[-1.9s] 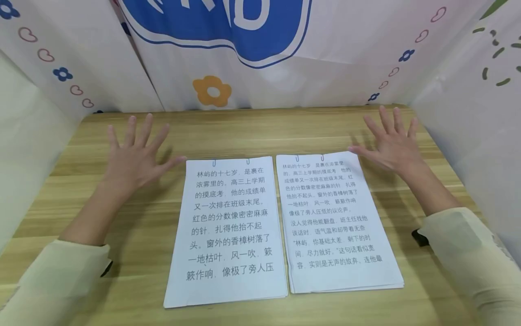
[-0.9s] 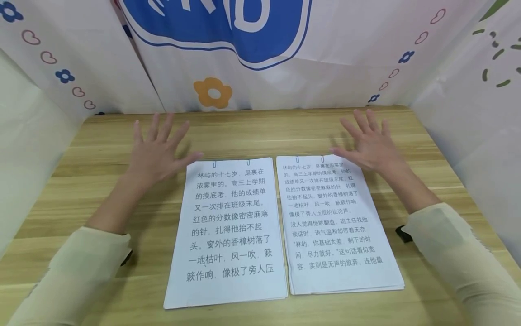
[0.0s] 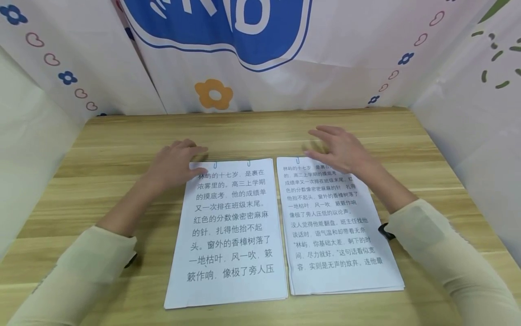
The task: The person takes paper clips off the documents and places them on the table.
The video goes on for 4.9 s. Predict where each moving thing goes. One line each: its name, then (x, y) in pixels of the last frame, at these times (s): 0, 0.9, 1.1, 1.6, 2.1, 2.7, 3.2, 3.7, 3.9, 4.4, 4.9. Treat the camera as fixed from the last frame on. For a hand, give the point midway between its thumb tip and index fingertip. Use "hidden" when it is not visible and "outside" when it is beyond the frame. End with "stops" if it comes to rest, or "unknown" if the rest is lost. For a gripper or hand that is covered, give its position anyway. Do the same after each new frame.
left hand: (201, 161) (193, 163) (193, 162) stops
right hand: (301, 142) (272, 146) (266, 146) (255, 145) (246, 146) (229, 153) (217, 154) (211, 156) (209, 157) stops

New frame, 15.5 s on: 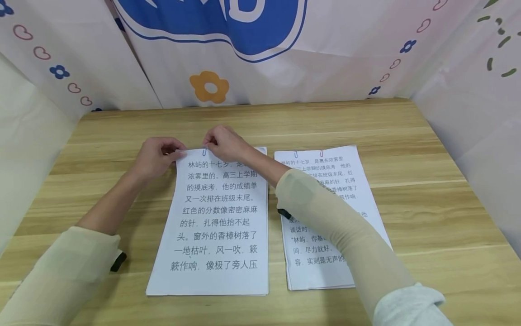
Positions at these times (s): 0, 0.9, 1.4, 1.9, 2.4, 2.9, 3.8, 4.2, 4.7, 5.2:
blue paper clip: (204, 152) (204, 148) (203, 148) (204, 148) (204, 148) (207, 144) (213, 140) stops
right hand: (198, 146) (199, 143) (198, 144) (198, 145) (199, 145) (202, 141) (208, 137) stops

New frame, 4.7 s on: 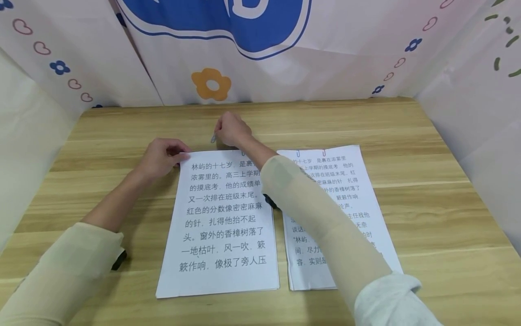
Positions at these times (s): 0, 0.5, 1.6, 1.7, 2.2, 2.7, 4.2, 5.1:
right hand: (210, 136) (209, 135) (213, 134) (215, 134) (223, 136) (233, 143) (237, 148) (238, 149)

